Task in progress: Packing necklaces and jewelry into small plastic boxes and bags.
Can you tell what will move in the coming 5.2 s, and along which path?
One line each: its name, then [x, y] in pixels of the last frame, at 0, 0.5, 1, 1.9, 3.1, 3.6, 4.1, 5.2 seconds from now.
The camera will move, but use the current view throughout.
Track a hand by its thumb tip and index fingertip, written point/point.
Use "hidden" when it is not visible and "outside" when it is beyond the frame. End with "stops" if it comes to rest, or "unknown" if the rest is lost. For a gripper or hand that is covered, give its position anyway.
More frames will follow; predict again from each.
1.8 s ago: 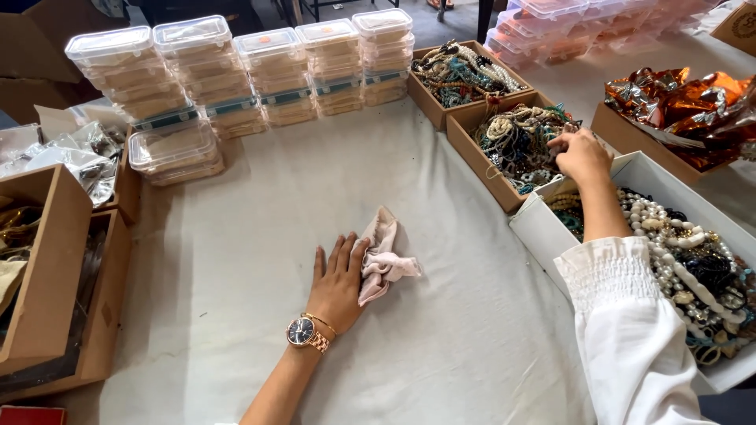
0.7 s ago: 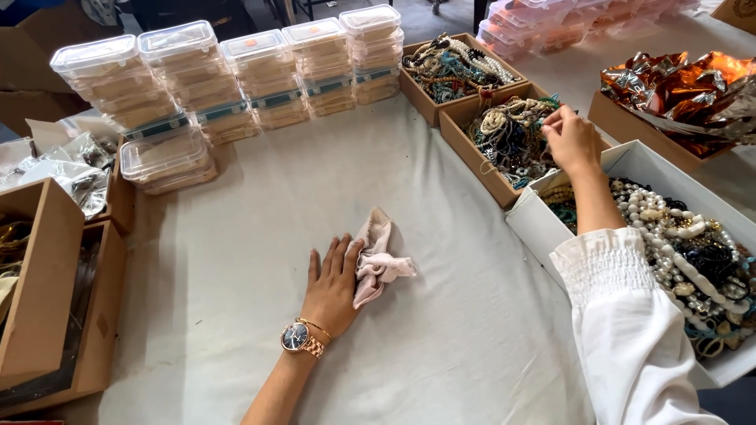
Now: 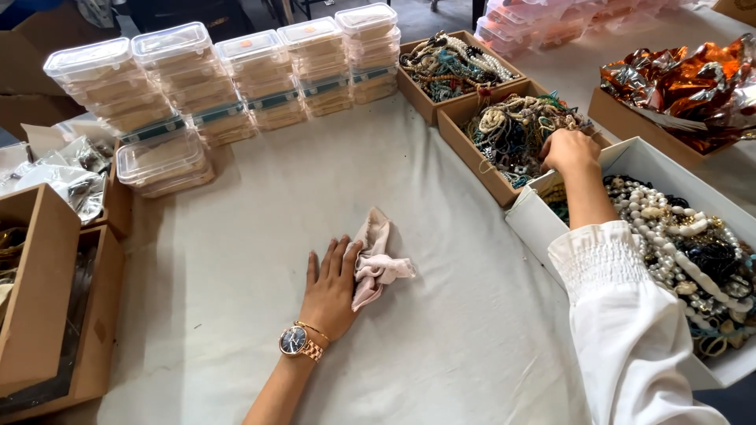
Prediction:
thin beaded cord necklace: hidden hidden hidden [590, 115] [565, 125] [575, 95] [572, 102] hidden
left hand: [374, 284]/[357, 240] [374, 285]/[357, 240] [376, 286]/[358, 240] [380, 286]/[357, 242] [379, 284]/[357, 240] [381, 283]/[357, 241] [378, 284]/[358, 241] [443, 269]/[423, 207]
right hand: [543, 174]/[542, 157] [545, 171]/[545, 159] [541, 170]/[540, 160] [661, 66]/[653, 63] [571, 106]/[572, 94] [642, 65]/[623, 57] [599, 53]/[602, 34] unknown

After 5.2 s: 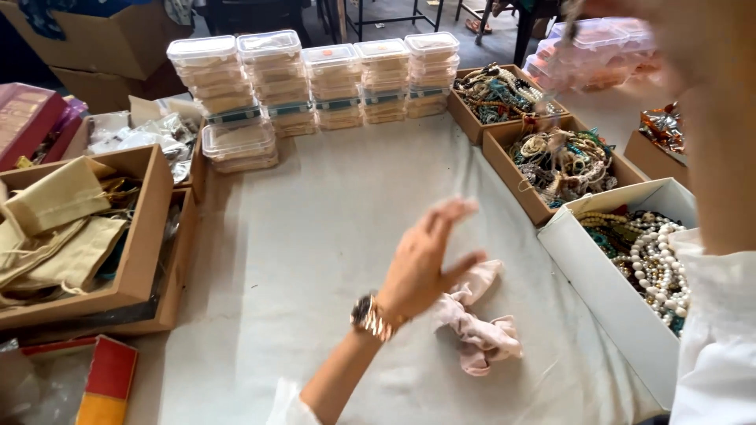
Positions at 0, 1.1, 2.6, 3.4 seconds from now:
thin beaded cord necklace: hidden [373, 193] [322, 266] [314, 265]
left hand: [483, 267]/[473, 209] [311, 154]/[330, 174] [368, 195]/[333, 207] [357, 194]/[349, 149]

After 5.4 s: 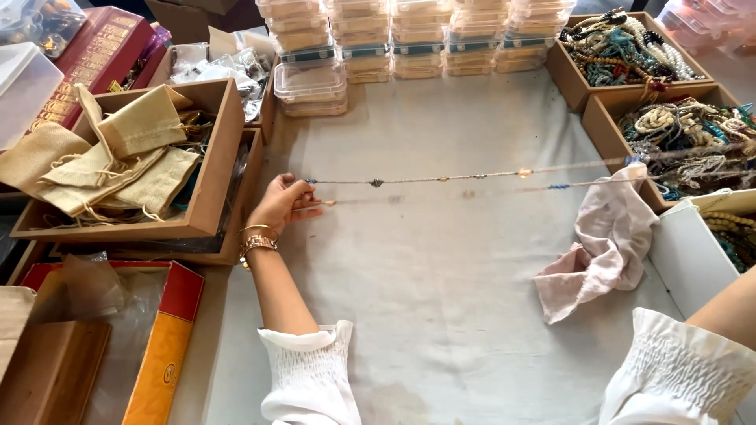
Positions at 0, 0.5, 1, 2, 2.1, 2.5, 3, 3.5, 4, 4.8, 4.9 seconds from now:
thin beaded cord necklace: [496, 183] [497, 198] [488, 213] [460, 206] [460, 206] [463, 208] [514, 185] [529, 186] [467, 195] [475, 201] [471, 202]
left hand: [308, 184]/[298, 176] [301, 183]/[279, 173] [303, 189]/[283, 179] [483, 148]/[468, 134] [484, 146]/[469, 133] [489, 143]/[471, 135] [520, 185]/[538, 178] [480, 214]/[495, 210] [399, 232]/[399, 218] [406, 236]/[401, 216] [408, 238]/[406, 225]

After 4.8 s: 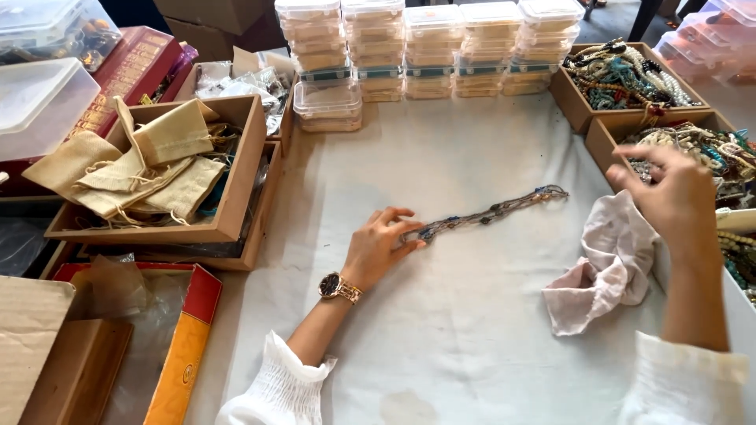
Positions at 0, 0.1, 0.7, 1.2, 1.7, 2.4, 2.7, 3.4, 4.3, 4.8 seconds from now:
pale pink cloth: [605, 264] [605, 264] [564, 238] [499, 248] [509, 258] [503, 256] [511, 216] [478, 204] [465, 207] [438, 227]
thin beaded cord necklace: [490, 213] [486, 213] [486, 216] [471, 219] [467, 221] [460, 220] [449, 225] [445, 224] [483, 210] [497, 204]
left hand: [424, 244]/[418, 225] [425, 247]/[423, 234] [419, 249]/[411, 245] [412, 243]/[404, 239] [412, 241]/[411, 233] [411, 248]/[407, 241] [404, 242]/[406, 236] [404, 238]/[402, 236] stops
right hand: [611, 173]/[621, 148] [587, 223]/[599, 194] [589, 233]/[588, 204] [514, 276]/[510, 248] [599, 244]/[599, 230] [514, 299]/[494, 246] [516, 220]/[525, 189] [475, 235]/[474, 212] [476, 223]/[480, 211] [449, 245]/[434, 232]

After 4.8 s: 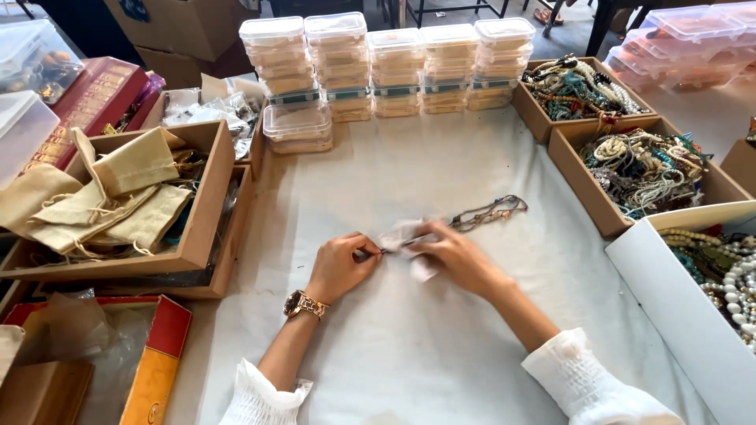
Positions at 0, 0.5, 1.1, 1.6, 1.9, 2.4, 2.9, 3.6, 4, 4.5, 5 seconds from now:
pale pink cloth: [411, 246] [411, 238] [459, 208] [511, 203] [503, 204] [506, 216] [506, 214] [519, 209] [417, 234] [486, 204] [479, 204]
thin beaded cord necklace: [463, 220] [466, 218] [438, 231] [445, 226] [440, 228] [442, 234] [439, 232] [447, 227] [484, 215] [435, 232] [435, 234]
left hand: [378, 255]/[376, 253] [380, 256]/[375, 254] [379, 254]/[370, 233] [378, 251]/[373, 241] [379, 252]/[378, 245] [378, 253]/[376, 249] [368, 253]/[367, 249] [370, 253]/[372, 254] [387, 259]/[383, 249] [383, 252]/[379, 247] [383, 253]/[376, 243]
right hand: [421, 262]/[406, 250] [425, 253]/[411, 225] [466, 226]/[451, 204] [519, 214]/[501, 197] [502, 223]/[498, 191] [504, 233]/[508, 213] [504, 229]/[494, 207] [518, 224]/[506, 206] [438, 251]/[428, 233] [491, 223]/[478, 206] [484, 223]/[484, 211]

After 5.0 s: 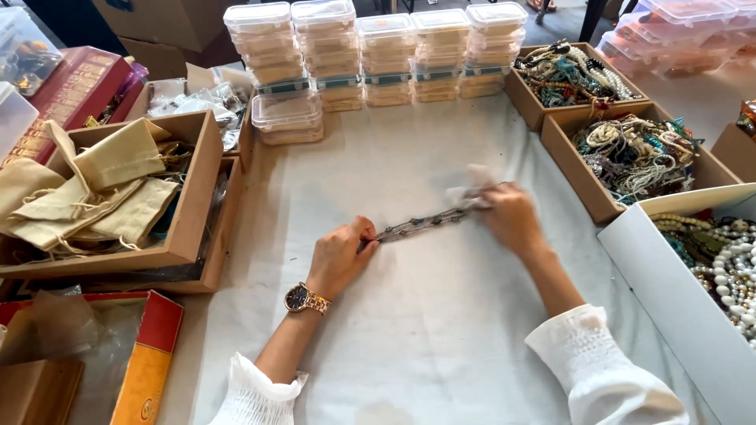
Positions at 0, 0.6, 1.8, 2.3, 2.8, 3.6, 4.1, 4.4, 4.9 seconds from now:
pale pink cloth: [472, 191] [476, 195] [569, 224] [580, 226] stops
thin beaded cord necklace: [428, 222] [428, 219] [452, 217] [462, 207] [473, 202] stops
left hand: [376, 242]/[369, 232] [373, 243]/[370, 240] [375, 242]/[376, 238] [378, 242]/[373, 238] [389, 239]/[400, 237] [391, 222]/[404, 218] [405, 229]/[405, 228] [405, 232]/[415, 225] [414, 234]/[408, 227]
right hand: [477, 210]/[478, 198] [478, 215]/[461, 205] [551, 224]/[571, 210] [403, 238]/[397, 226] [426, 221]/[422, 213] [428, 217]/[424, 209] [425, 217]/[425, 210] [426, 218]/[425, 213] [432, 222]/[420, 210]

